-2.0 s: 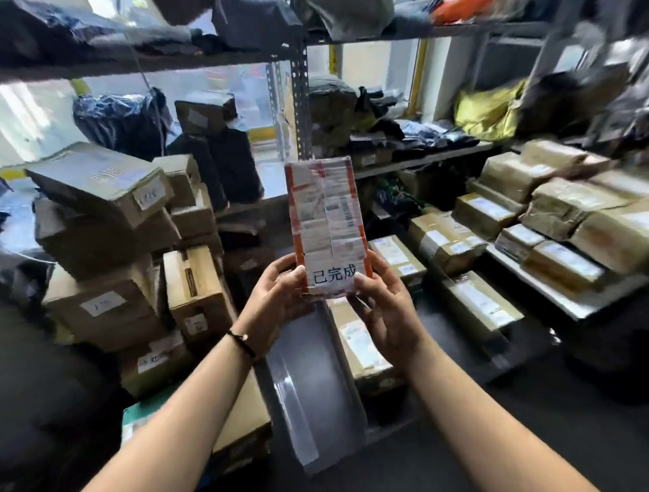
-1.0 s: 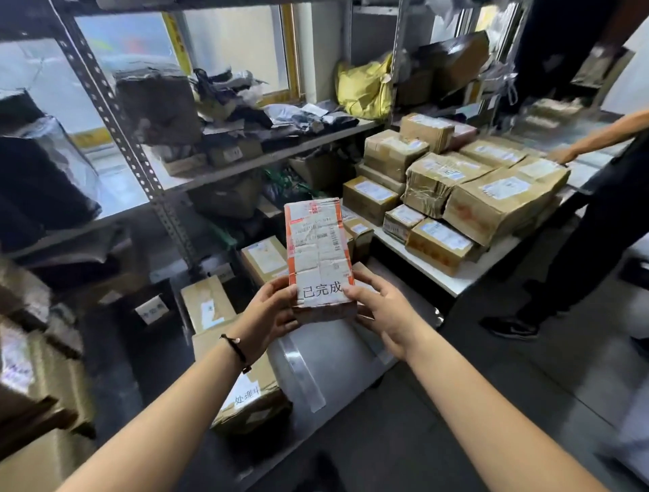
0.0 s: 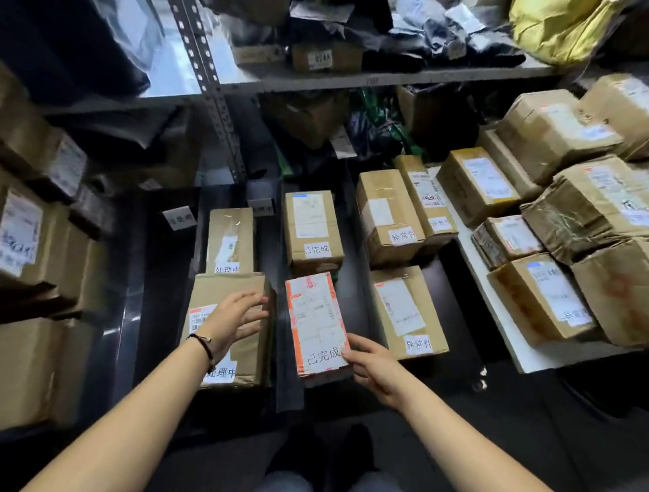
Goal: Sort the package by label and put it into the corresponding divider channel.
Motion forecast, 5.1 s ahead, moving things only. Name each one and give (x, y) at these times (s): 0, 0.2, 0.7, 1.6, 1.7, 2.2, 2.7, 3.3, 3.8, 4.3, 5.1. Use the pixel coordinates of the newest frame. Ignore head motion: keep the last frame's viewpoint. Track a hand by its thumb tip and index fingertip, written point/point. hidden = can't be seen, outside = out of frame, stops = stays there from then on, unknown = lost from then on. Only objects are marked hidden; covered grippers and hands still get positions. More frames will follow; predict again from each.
left hand: (260, 295)/(265, 295) (255, 303)/(260, 301) (256, 314)/(259, 311) (150, 455)/(126, 419) (95, 486)/(69, 450) outside outside outside outside outside unknown
right hand: (342, 356)/(335, 340) (336, 354)/(330, 342) (338, 343)/(330, 332) (178, 411)/(159, 380) (116, 445)/(97, 413) outside outside outside outside outside outside

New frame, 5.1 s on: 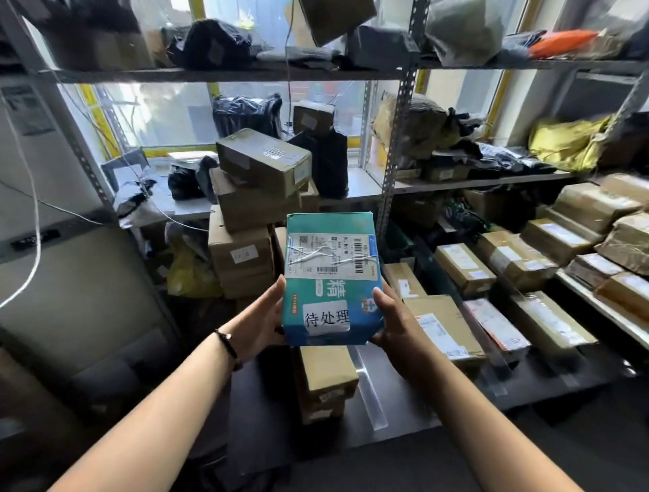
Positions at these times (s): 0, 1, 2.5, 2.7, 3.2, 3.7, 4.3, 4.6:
teal and blue box: (332, 277) (387, 293) (352, 289) stops
cardboard box with X46 label: (328, 369) (328, 369) (328, 369) (328, 369) (328, 369) (328, 369) (324, 352) (317, 351)
left hand: (288, 283)/(312, 280) (370, 290)/(369, 298) (331, 285)/(329, 291) (326, 284)/(325, 289) (301, 305)/(307, 308) (291, 351)/(295, 351) (263, 382)/(267, 381) (254, 367)/(258, 368)
right hand: (367, 286)/(354, 273) (415, 299)/(397, 302) (373, 282)/(364, 290) (376, 271)/(368, 278) (375, 300)/(373, 303) (342, 358)/(348, 345) (302, 386)/(338, 351) (322, 353)/(332, 353)

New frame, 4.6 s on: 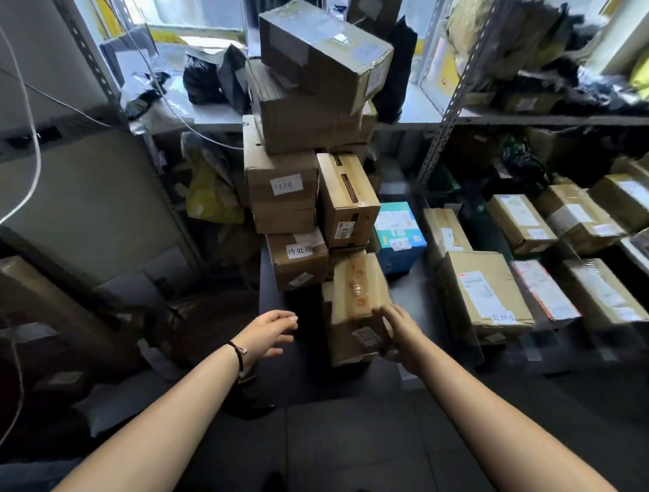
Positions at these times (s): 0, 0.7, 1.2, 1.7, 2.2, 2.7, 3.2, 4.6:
cardboard box with X46 label: (360, 302) (401, 249) (465, 286) (562, 350) (557, 326) (535, 252) (483, 215) (462, 219)
left hand: (295, 315)/(299, 317) (382, 268)/(389, 265) (447, 298)/(431, 277) (563, 358)/(522, 336) (557, 326)/(525, 315) (519, 250)/(507, 252) (476, 218)/(474, 219) (447, 251)/(439, 250)
right hand: (372, 309)/(378, 307) (452, 298)/(408, 289) (501, 315)/(497, 293) (609, 383)/(587, 356) (591, 343)/(576, 327) (561, 259)/(547, 252) (504, 215)/(493, 219) (470, 236)/(463, 235)

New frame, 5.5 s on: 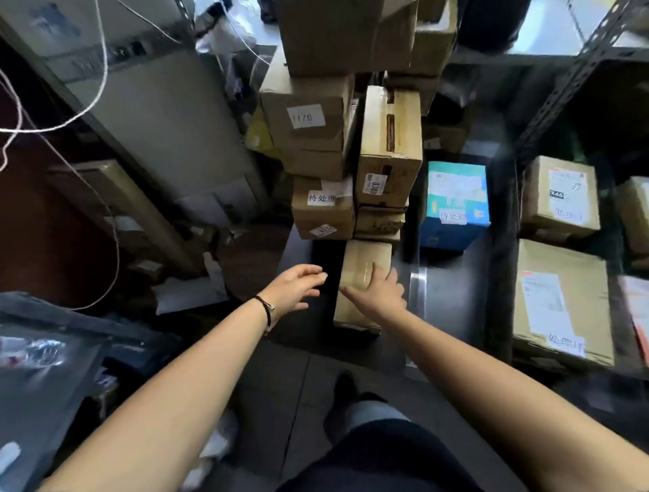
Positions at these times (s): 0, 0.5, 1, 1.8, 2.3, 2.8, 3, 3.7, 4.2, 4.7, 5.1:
narrow cardboard box labeled 处理中: (363, 282) (366, 279) (312, 298) outside outside outside outside (640, 189) (544, 261) (531, 300) (529, 283)
left hand: (324, 273)/(325, 270) (292, 264)/(292, 259) (259, 280)/(267, 289) outside outside outside outside outside/(635, 168) (559, 229)/(557, 227) (521, 241)/(517, 244) (518, 239)/(510, 241)
right hand: (340, 285)/(376, 267) (328, 304)/(374, 275) (299, 313)/(304, 304) outside outside outside outside outside (614, 266)/(616, 249) (610, 300)/(603, 282) (609, 286)/(616, 266)

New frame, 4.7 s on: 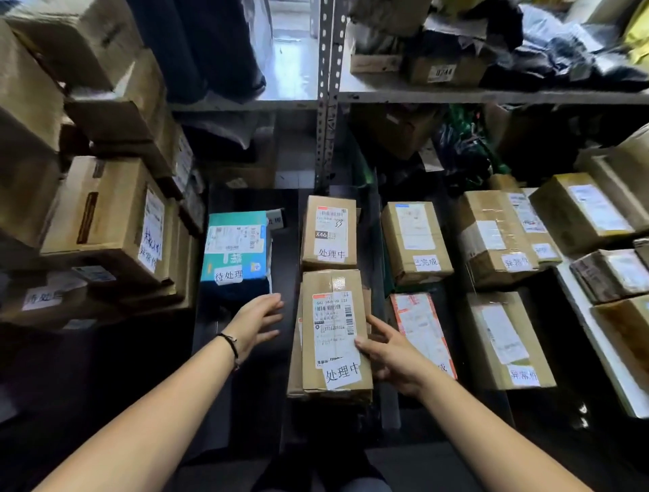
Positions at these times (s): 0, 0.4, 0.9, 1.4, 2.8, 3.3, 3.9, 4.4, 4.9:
narrow cardboard box labeled 处理中: (336, 331) (332, 317) stops
cardboard box labeled 已完成 and 0221: outside outside outside outside outside outside (368, 468) (523, 431) (504, 369)
left hand: (278, 296)/(283, 296) (266, 300)/(270, 298) (253, 332)/(249, 317) (40, 335)/(5, 299) outside outside outside (467, 472)/(468, 460) (486, 418)/(460, 376)
right hand: (351, 342)/(360, 315) (352, 327)/(357, 305) (279, 325)/(275, 281) (78, 316)/(73, 259) outside outside outside outside (526, 395)/(513, 386)

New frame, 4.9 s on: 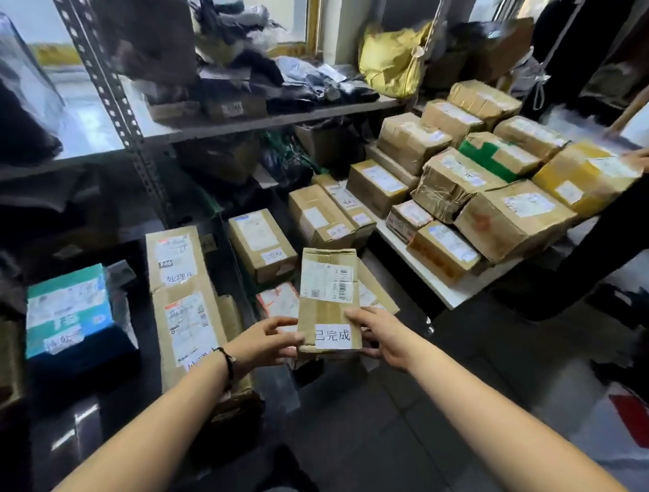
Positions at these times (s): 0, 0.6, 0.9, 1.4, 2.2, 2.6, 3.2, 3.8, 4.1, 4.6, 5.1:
cardboard box labeled 已完成 and 0221: (330, 302) (304, 314) (297, 311) (294, 302) (291, 299) (291, 299) (291, 299) (291, 299) hidden hidden hidden
left hand: (313, 337)/(302, 323) (269, 327)/(270, 321) (262, 321)/(263, 318) (264, 315)/(263, 312) (256, 382)/(255, 372) (190, 468)/(194, 451) (179, 464)/(183, 450) outside outside outside outside
right hand: (346, 312)/(341, 313) (323, 316)/(318, 313) (314, 309)/(310, 307) (307, 293)/(309, 291) (263, 371)/(275, 351) (267, 385)/(276, 381) (292, 379)/(297, 373) outside/(8, 292) outside outside outside

